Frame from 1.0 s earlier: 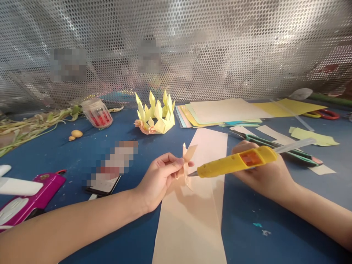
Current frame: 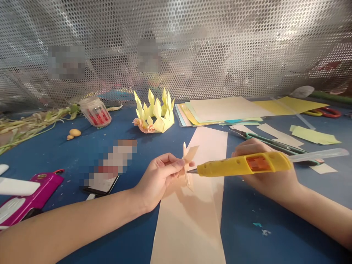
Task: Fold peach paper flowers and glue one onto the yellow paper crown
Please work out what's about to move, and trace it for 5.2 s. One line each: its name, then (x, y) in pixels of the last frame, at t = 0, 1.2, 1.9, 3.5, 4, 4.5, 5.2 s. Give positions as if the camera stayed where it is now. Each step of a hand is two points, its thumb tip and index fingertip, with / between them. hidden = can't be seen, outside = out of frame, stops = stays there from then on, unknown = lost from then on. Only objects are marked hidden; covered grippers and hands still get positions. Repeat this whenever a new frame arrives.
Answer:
yellow hot glue gun: (246, 165) (248, 173) (252, 168) hidden (312, 140) stops
folded peach paper flower: (187, 163) (187, 165) (188, 165) (189, 167) (194, 166) (203, 179) (205, 179)
left hand: (196, 160)/(180, 169) (193, 159)/(179, 169) (197, 160)/(182, 172) (195, 161)/(181, 171) (201, 163)/(186, 173) (215, 181)/(198, 185) (214, 187)/(194, 178)

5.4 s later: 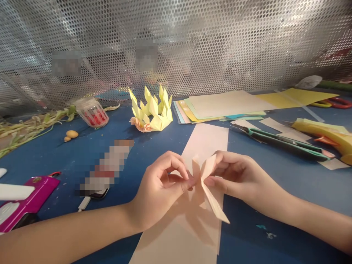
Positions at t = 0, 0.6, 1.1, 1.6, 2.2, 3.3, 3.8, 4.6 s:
folded peach paper flower: (203, 183) (209, 196) (207, 195) (205, 190) (206, 194) (207, 194) (208, 198) (208, 193)
left hand: (203, 182)/(188, 186) (204, 196)/(214, 200) (200, 190)/(210, 197) (187, 182)/(209, 172) (205, 194)/(209, 195) (206, 194)/(209, 190) (209, 196)/(214, 196) (207, 191)/(210, 185)
right hand: (202, 190)/(210, 181) (205, 198)/(210, 192) (205, 197)/(208, 193) (204, 201)/(202, 193) (202, 197)/(200, 197) (209, 196)/(203, 202) (209, 198)/(199, 206) (209, 193)/(207, 190)

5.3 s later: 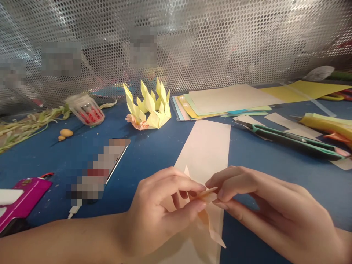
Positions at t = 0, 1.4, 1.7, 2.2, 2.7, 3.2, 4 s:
left hand: (205, 200)/(206, 196) (204, 198)/(201, 202) (200, 196)/(199, 205) (198, 196)/(201, 199) (198, 195)/(202, 201) (195, 194)/(200, 199) (199, 198)/(200, 202)
right hand: (215, 196)/(219, 204) (216, 202)/(232, 205) (210, 201)/(209, 201) (207, 194)/(210, 203) (207, 199)/(209, 203) (205, 196)/(206, 204) (203, 193)/(206, 203)

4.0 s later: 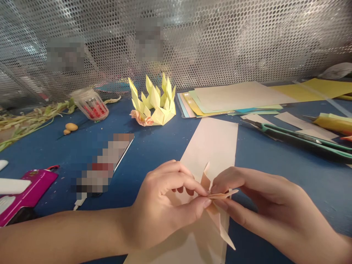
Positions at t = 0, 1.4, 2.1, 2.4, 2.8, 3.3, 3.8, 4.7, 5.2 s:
folded peach paper flower: (213, 198) (214, 184) (211, 182) (214, 183) (209, 190) (204, 200) (202, 192) (213, 191) (213, 189)
left hand: (206, 197)/(209, 201) (203, 186)/(200, 196) (210, 192)/(194, 183) (211, 197)/(197, 168) (219, 204)/(212, 187) (217, 210)/(217, 191) (211, 197)/(205, 191) (201, 182)/(206, 192) (199, 182)/(204, 195)
right hand: (212, 193)/(214, 203) (215, 183)/(214, 187) (213, 182)/(214, 182) (222, 169)/(217, 168) (220, 183)/(218, 182) (220, 205)/(215, 204) (213, 200)/(211, 204) (212, 208)/(215, 198) (209, 205)/(213, 200)

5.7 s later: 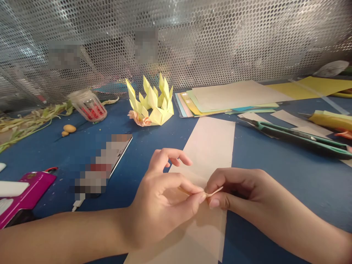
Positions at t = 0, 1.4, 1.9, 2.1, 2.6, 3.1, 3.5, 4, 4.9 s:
folded peach paper flower: (209, 194) (208, 188) (214, 201) (211, 202) (204, 197) (204, 183) (202, 186) (207, 190) (206, 178)
left hand: (197, 186)/(202, 198) (202, 186)/(201, 195) (204, 198)/(206, 212) (201, 198)/(200, 220) (200, 196)/(201, 217) (198, 184)/(203, 188) (199, 182)/(200, 191) (206, 188)/(204, 193) (196, 177)/(195, 181)
right hand: (198, 197)/(209, 206) (222, 201)/(201, 198) unknown

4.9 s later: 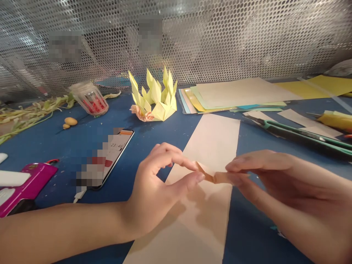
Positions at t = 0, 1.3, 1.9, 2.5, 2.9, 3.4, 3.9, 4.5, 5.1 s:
folded peach paper flower: (212, 175) (241, 159) (239, 152) (226, 150) (224, 150) (226, 155) (229, 152) (226, 154) (225, 151)
left hand: (202, 174)/(201, 178) (297, 169)/(248, 180) (246, 161)/(237, 179) (232, 161)/(218, 178) (229, 159)/(219, 180) (229, 159)/(208, 179) (250, 155)/(228, 177) (249, 155)/(230, 175) (249, 156)/(231, 172)
right hand: (233, 174)/(231, 173) (257, 169)/(256, 174) (258, 164)/(251, 166) (256, 182)/(230, 172) (266, 199)/(227, 173) (259, 187)/(228, 174) (261, 179)/(229, 168) (246, 182)/(237, 179) (232, 171)/(236, 169)

